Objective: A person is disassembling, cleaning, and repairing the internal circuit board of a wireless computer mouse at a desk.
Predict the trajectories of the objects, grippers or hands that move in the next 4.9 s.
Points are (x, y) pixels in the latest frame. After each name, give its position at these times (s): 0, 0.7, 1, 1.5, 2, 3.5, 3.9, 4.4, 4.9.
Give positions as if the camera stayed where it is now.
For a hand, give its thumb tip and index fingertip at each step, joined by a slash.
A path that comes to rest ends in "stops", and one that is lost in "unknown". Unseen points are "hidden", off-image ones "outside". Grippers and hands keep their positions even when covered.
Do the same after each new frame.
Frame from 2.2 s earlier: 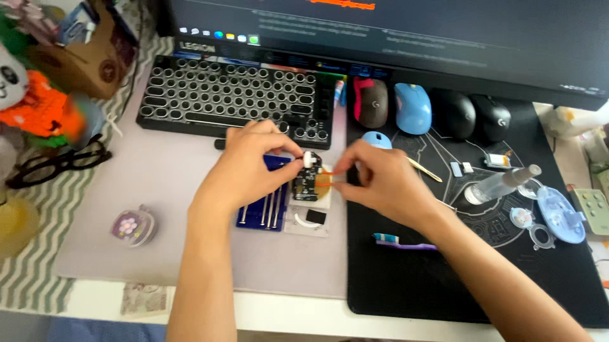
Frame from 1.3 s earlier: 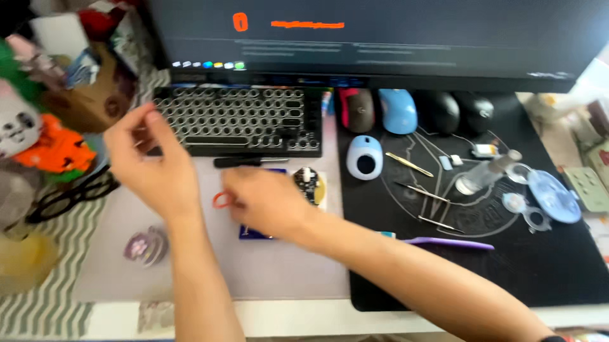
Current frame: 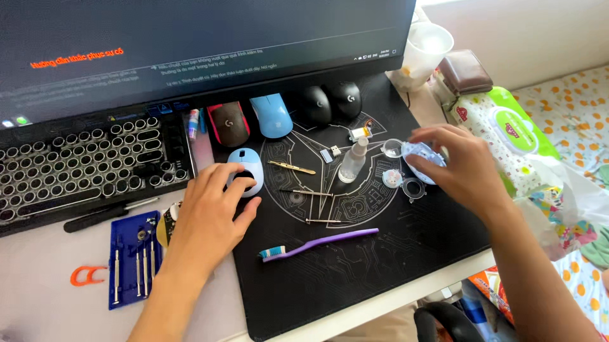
clear round plastic cover: (392, 148) (361, 213) (281, 228) (274, 215) (276, 221) (281, 213) (268, 209) (294, 237) (293, 255)
clear spray bottle: (353, 161) (353, 161) (353, 161) (355, 157) (318, 248) (366, 144) stops
purple toothbrush: (319, 241) (319, 241) (319, 241) (319, 241) (319, 241) (319, 241) (319, 251) (342, 238) (341, 248)
left hand: (256, 202)/(252, 185) (269, 221)/(281, 201) (257, 240)/(279, 190) (263, 240)/(265, 191) (289, 237)/(267, 203) (292, 238)/(277, 197) (280, 238)/(257, 197) (284, 262)/(298, 215) (271, 263)/(305, 242)
right hand: (411, 158)/(412, 145) (362, 232)/(374, 201) (285, 252)/(300, 220) (339, 168)/(367, 131) (296, 258)/(298, 222) (380, 164)/(387, 161) (324, 253)/(329, 245) (343, 246)/(354, 247) (340, 256)/(358, 258)

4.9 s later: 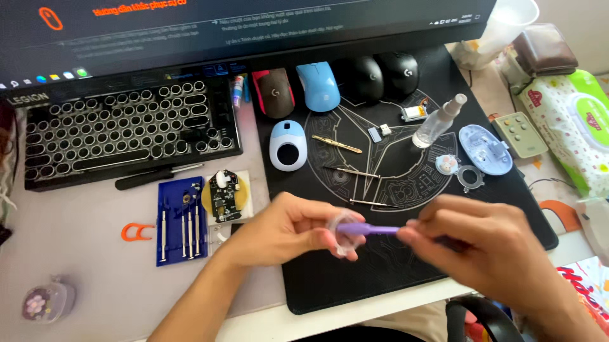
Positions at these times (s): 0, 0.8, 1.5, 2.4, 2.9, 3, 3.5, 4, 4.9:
clear round plastic cover: (344, 234) (341, 246) (321, 205) (329, 205) (322, 204) (316, 200) (315, 196) (327, 205) (316, 189)
purple toothbrush: (394, 231) (386, 228) (367, 221) (382, 210) (378, 210) (363, 226) (375, 198) (381, 188) (371, 197)
left hand: (331, 239)/(360, 221) (335, 263)/(360, 243) (329, 214)/(308, 204) (331, 215)/(322, 207) (320, 208)/(312, 214) (316, 202)/(307, 210) (315, 200)/(311, 200) (324, 213)/(340, 186) (317, 209)/(315, 168)
right hand: (399, 239)/(419, 243) (397, 236)/(423, 240) (377, 226)/(403, 244) (385, 218)/(412, 227) (383, 220)/(407, 230) (372, 226)/(398, 240) (381, 201)/(403, 209) (388, 191)/(404, 188) (379, 201)/(395, 206)

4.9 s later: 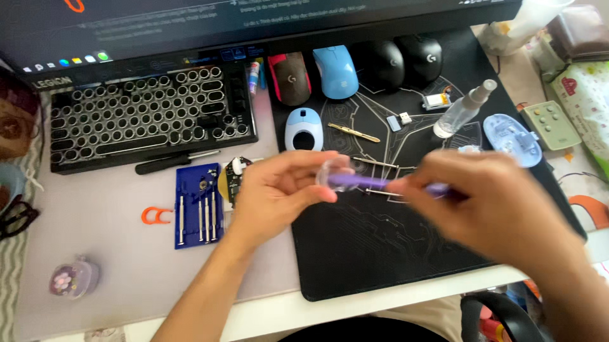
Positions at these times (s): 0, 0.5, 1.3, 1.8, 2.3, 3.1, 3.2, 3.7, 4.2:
clear round plastic cover: (334, 176) (333, 173) (342, 196) (343, 198) (342, 193) (351, 183) (353, 187) (352, 192) (360, 199)
purple toothbrush: (392, 184) (390, 173) (388, 209) (378, 217) (442, 173) stops
left hand: (334, 196)/(333, 154) (333, 194)/(328, 166) (354, 215)/(352, 180) (346, 221)/(351, 154) (352, 212)/(351, 162) (351, 202)/(359, 161) (355, 203)/(362, 167) (358, 210)/(363, 174) (364, 220)/(356, 151)
right hand: (398, 190)/(415, 195) (391, 183)/(411, 194) (392, 211)/(415, 219) (385, 210)/(405, 215) (441, 178)/(457, 188) outside outside outside outside

